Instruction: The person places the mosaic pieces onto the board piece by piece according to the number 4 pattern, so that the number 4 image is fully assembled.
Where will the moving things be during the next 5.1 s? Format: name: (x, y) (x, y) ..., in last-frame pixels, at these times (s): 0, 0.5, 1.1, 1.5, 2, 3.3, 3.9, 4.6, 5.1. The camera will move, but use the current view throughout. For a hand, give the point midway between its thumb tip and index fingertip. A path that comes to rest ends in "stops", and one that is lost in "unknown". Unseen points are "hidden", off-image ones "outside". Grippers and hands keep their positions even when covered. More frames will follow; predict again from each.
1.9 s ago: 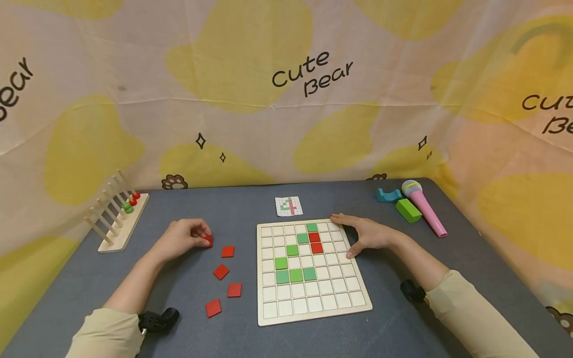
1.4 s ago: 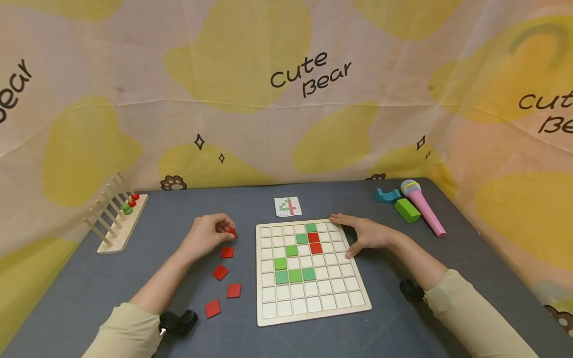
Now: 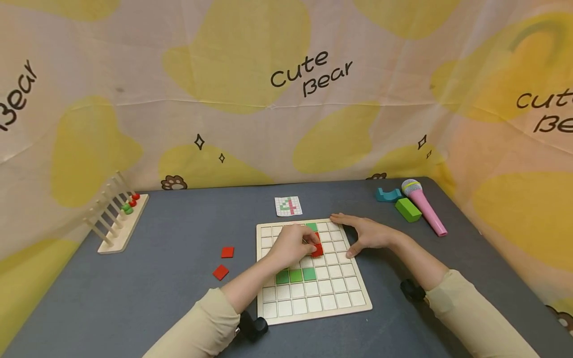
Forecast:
red square mosaic tile: (316, 250) (320, 260) stops
left hand: (314, 248) (317, 258) (316, 257) (314, 256) (283, 232) (223, 250) (223, 254) (221, 252) (226, 247)

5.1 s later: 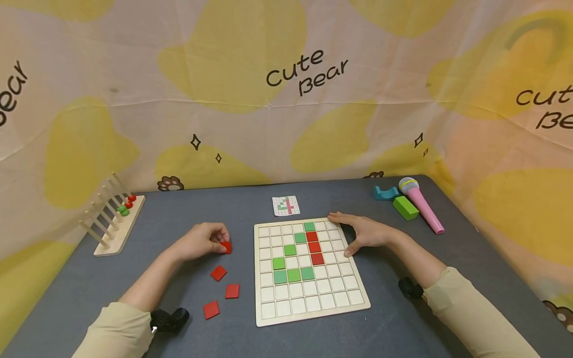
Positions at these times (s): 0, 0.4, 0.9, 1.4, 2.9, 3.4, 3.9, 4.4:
red square mosaic tile: (227, 248) (240, 244) (263, 248) (294, 256) (322, 271) stops
left hand: (223, 247) (239, 244) (262, 248) (293, 254) (318, 271) (319, 272) (296, 253) (252, 239)

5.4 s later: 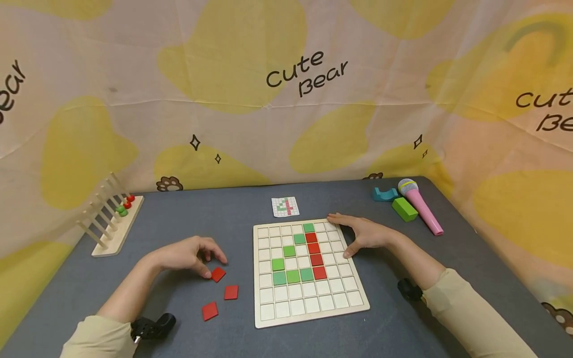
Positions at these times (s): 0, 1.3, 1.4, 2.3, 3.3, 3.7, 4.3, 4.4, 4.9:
red square mosaic tile: (218, 274) (217, 273) (218, 271) (244, 255) (307, 276) (318, 281) (323, 287) stops
left hand: (216, 271) (216, 275) (215, 273) (244, 254) (306, 274) (315, 278) (320, 284) stops

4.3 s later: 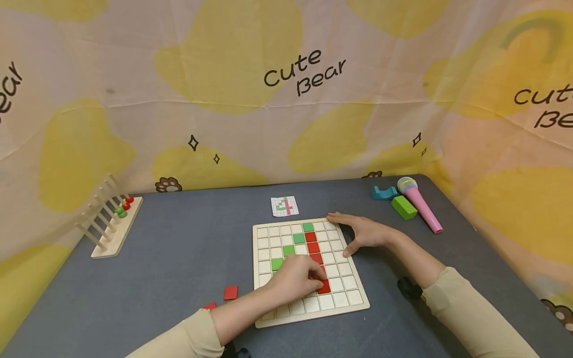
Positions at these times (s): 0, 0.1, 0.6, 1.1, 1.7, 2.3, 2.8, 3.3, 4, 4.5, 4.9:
left hand: (320, 283) (321, 283) (320, 285) (299, 267) (252, 260) (229, 282) (227, 293) (226, 296) (225, 291) stops

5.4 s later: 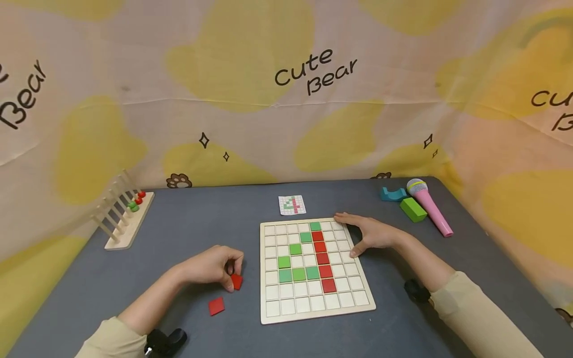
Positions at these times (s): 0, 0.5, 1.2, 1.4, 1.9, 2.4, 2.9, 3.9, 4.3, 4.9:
red square mosaic tile: (236, 282) (242, 282) (314, 284) (327, 289) (333, 301) stops
left hand: (230, 285) (238, 283) (312, 282) (323, 287) (329, 295) (329, 298) (326, 289) (280, 257) (247, 278) (215, 298)

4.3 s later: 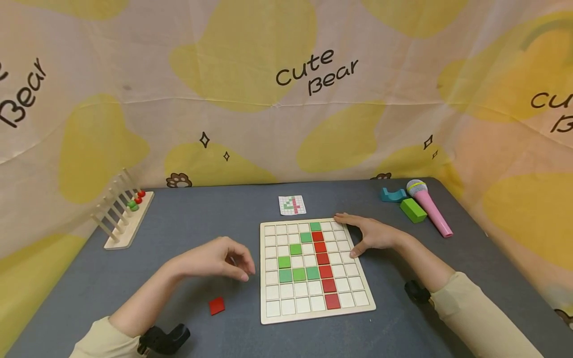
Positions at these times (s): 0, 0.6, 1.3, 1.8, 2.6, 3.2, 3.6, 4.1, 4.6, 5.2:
red square mosaic tile: (217, 306) (217, 306) (216, 306) (218, 305) (232, 289) (282, 275) (311, 271) (337, 266) (339, 271) (340, 272)
left hand: (247, 277) (215, 298) (213, 307) (214, 307) (231, 288) (283, 273) (313, 271) (336, 261) (339, 265) (338, 268)

